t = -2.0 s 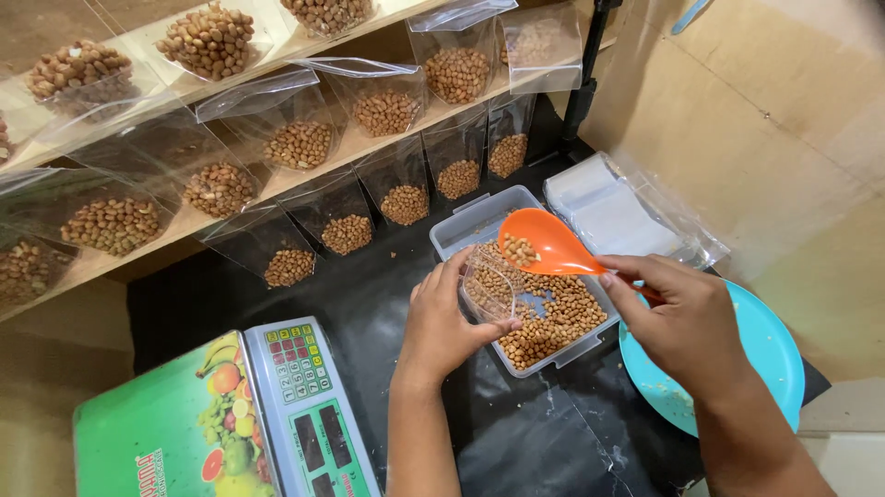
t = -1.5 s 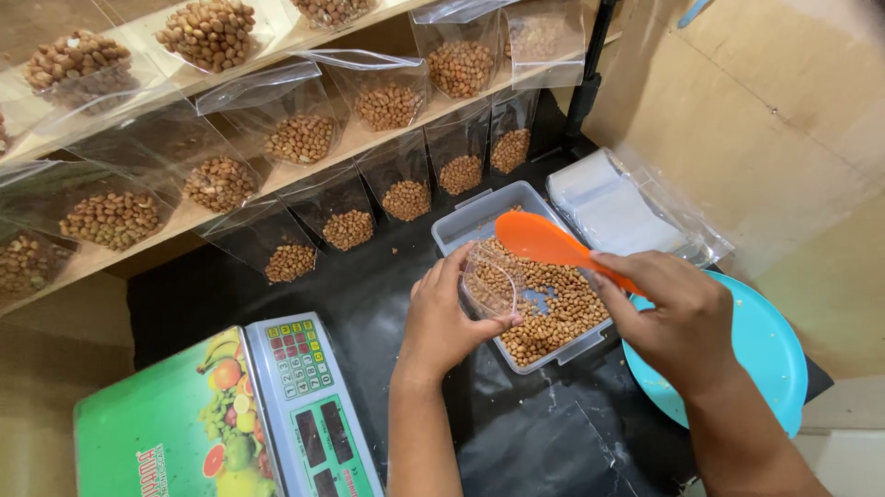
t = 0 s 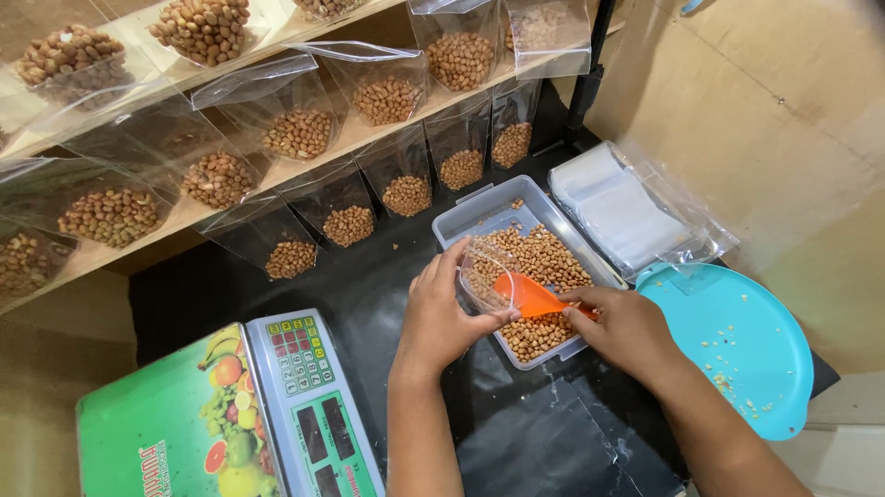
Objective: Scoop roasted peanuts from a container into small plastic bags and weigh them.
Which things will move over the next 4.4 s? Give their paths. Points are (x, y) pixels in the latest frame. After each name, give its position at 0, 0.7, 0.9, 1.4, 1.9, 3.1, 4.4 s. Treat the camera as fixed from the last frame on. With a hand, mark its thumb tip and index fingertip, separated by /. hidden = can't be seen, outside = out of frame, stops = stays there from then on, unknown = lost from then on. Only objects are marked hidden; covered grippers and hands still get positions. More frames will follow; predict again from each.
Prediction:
orange plastic scoop: (535, 298) (576, 282) (602, 268) (581, 297) (543, 313) (572, 244) (558, 298)
small clear zip bag of peanuts: (484, 282) (485, 283) (485, 282) (486, 282) (487, 282) (490, 284) (463, 284)
left hand: (513, 319)/(465, 237) (519, 319)/(466, 236) (519, 318)/(466, 236) (519, 318)/(466, 237) (511, 318)/(465, 236) (521, 318)/(470, 236) (500, 303)/(434, 231)
right hand: (569, 313)/(566, 297) (617, 300)/(610, 285) (643, 291)/(636, 276) (621, 308)/(615, 296) (578, 323)/(575, 312) (622, 273)/(622, 254) (592, 327)/(583, 300)

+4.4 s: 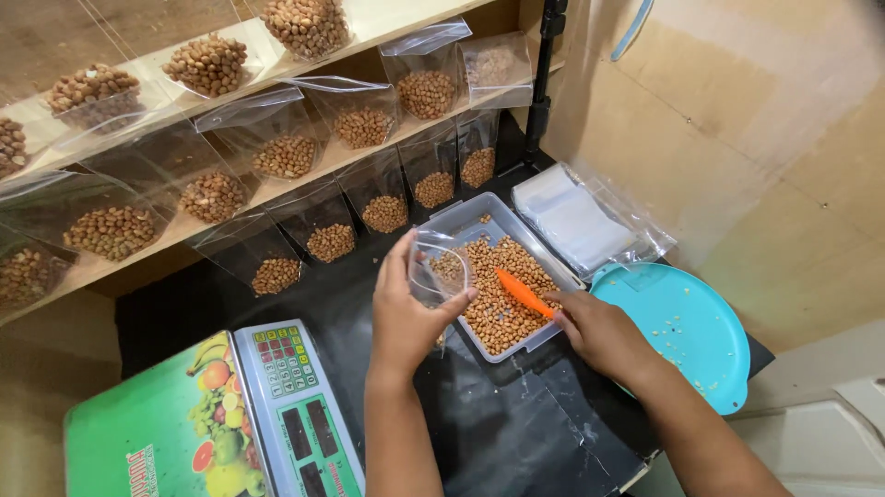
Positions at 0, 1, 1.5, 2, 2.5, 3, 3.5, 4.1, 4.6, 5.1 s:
orange plastic scoop: (526, 294) (506, 268) (497, 274) (495, 272) (501, 275) (499, 287) (530, 250) (494, 244) (513, 251) (516, 277)
small clear zip bag of peanuts: (438, 276) (443, 267) (439, 264) (440, 265) (440, 263) (438, 265) (456, 262) (463, 271) (456, 265) (451, 265)
left hand: (471, 291)/(412, 231) (475, 287)/(417, 231) (472, 284)/(414, 229) (473, 283)/(412, 229) (473, 278)/(416, 224) (470, 281)/(414, 226) (486, 289)/(431, 226) (492, 294)/(440, 231) (488, 292)/(430, 228) (484, 291)/(429, 227)
right hand: (557, 318)/(548, 295) (533, 272)/(529, 258) (523, 281)/(521, 263) (523, 277)/(522, 266) (526, 280)/(528, 270) (527, 288)/(527, 282) (564, 254)/(564, 243) (528, 251)/(529, 232) (543, 270)/(539, 259) (548, 286)/(545, 271)

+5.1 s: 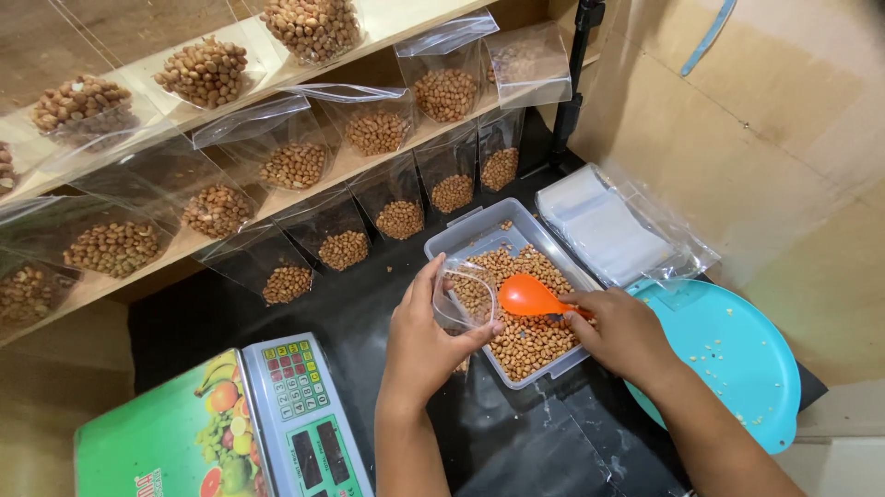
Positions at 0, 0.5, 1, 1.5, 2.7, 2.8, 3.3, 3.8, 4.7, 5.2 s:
small clear zip bag of peanuts: (463, 300) (457, 312) (478, 317) (462, 299) (462, 294) (461, 294) (462, 293) (459, 292) (466, 292) (470, 286)
left hand: (499, 330)/(440, 255) (508, 343)/(435, 257) (546, 350)/(433, 274) (449, 367)/(437, 326) (466, 354)/(452, 320) (468, 356)/(453, 321) (464, 352)/(455, 324) (469, 359)/(455, 326) (472, 360)/(456, 324) (449, 349)/(454, 324)
right hand: (569, 316)/(566, 298) (505, 408)/(519, 293) (490, 377)/(501, 320) (493, 336)/(480, 303) (486, 343)/(476, 299) (486, 344)/(474, 302) (489, 352)/(474, 306) (487, 362)/(471, 308) stops

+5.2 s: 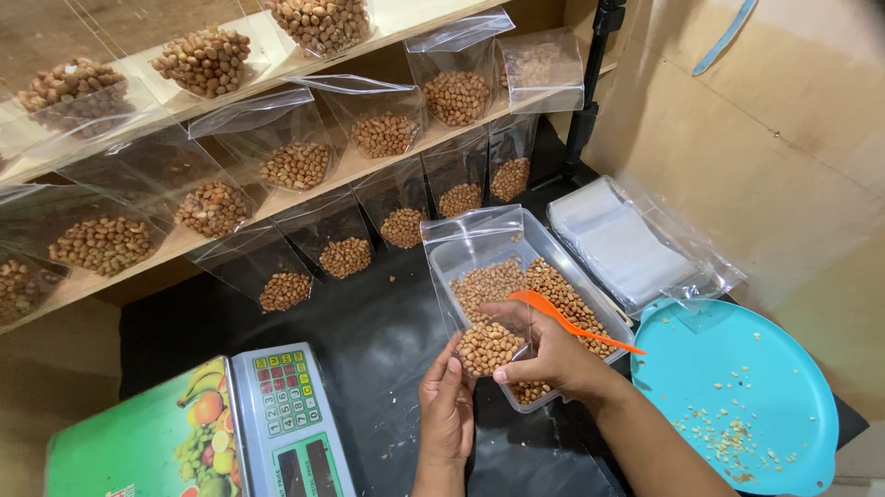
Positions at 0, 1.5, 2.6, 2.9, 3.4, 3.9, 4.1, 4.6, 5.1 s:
small clear zip bag of peanuts: (480, 295) (468, 286) (456, 284) (451, 283) (446, 282) (445, 283) (453, 284) (476, 290) (505, 285)
left hand: (458, 360)/(463, 335) (462, 359)/(454, 329) (446, 353)/(443, 329) (446, 353)/(442, 329) (444, 353)/(442, 329) (443, 355)/(441, 333) (446, 354)/(441, 329) (473, 366)/(453, 324) (471, 381)/(463, 329)
right hand: (499, 379)/(480, 311) (491, 362)/(478, 301) (488, 359)/(488, 274) (486, 354)/(485, 277) (492, 340)/(482, 281) (492, 342)/(480, 286) (497, 355)/(483, 282) (492, 363)/(485, 290) (508, 344)/(489, 292)

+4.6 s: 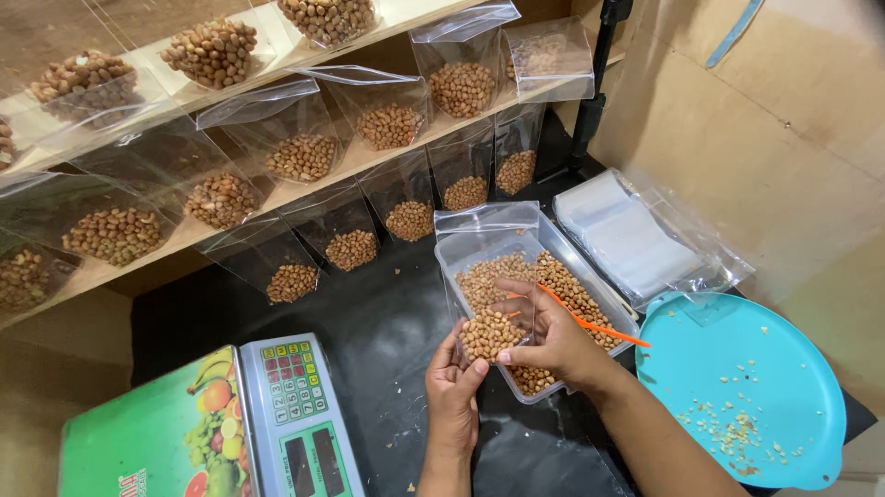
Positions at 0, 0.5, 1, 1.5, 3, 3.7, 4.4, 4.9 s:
small clear zip bag of peanuts: (488, 286) (518, 281) (507, 294) (486, 297) (469, 286) (503, 294) (535, 309) (548, 308)
left hand: (484, 362)/(464, 320) (482, 378)/(474, 325) (450, 356)/(457, 322) (485, 360)/(473, 325) (540, 311)/(428, 243) (544, 335)/(480, 237) (565, 357)/(521, 254) (569, 350)/(530, 261)
right hand: (503, 360)/(498, 286) (520, 342)/(501, 288) (509, 354)/(494, 292) (506, 361)/(491, 291) (501, 340)/(507, 300) (567, 376)/(571, 239) (548, 385)/(520, 250) (552, 349)/(534, 267)

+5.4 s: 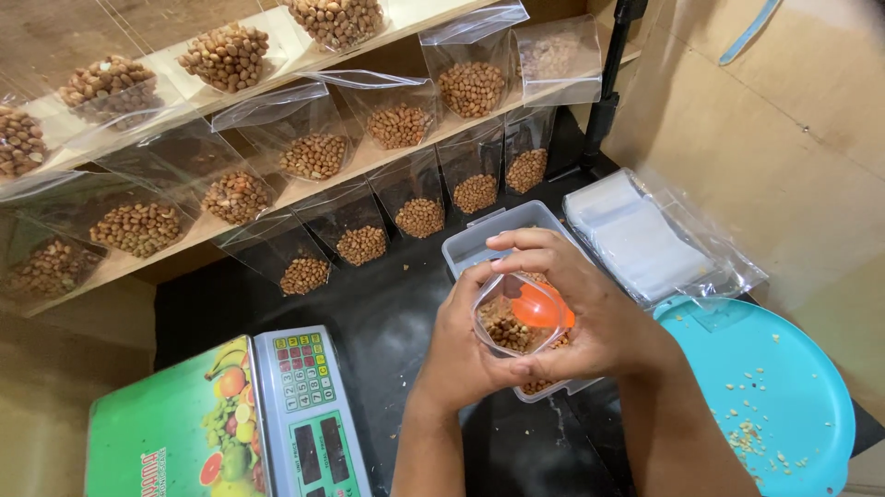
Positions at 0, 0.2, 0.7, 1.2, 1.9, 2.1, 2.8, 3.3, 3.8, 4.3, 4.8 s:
orange plastic scoop: (548, 306) (548, 306) (550, 308) (563, 278) (529, 309) (537, 291) (528, 318) (534, 296) (553, 234) (525, 259) (524, 253)
small clear zip bag of peanuts: (516, 316) (500, 313) (460, 296) (469, 298) (473, 298) (473, 298) (473, 297) (473, 300) (480, 295) stops
left hand: (543, 366)/(505, 264) (545, 350)/(493, 259) (492, 320)/(449, 255) (502, 327)/(455, 256) (501, 335)/(459, 255) (501, 334)/(459, 255) (503, 333)/(462, 257) (504, 336)/(462, 254) (506, 341)/(463, 255) (514, 335)/(466, 251) (510, 326)/(465, 253)
right hand: (517, 370)/(499, 265) (534, 380)/(518, 235) (575, 324)/(574, 288) (596, 305)/(580, 270) (563, 327)/(546, 298) (574, 312)/(556, 286) (565, 333)/(541, 301) (575, 314)/(565, 290) (594, 256)/(591, 234) (580, 277)/(571, 253) (581, 274)/(573, 247)

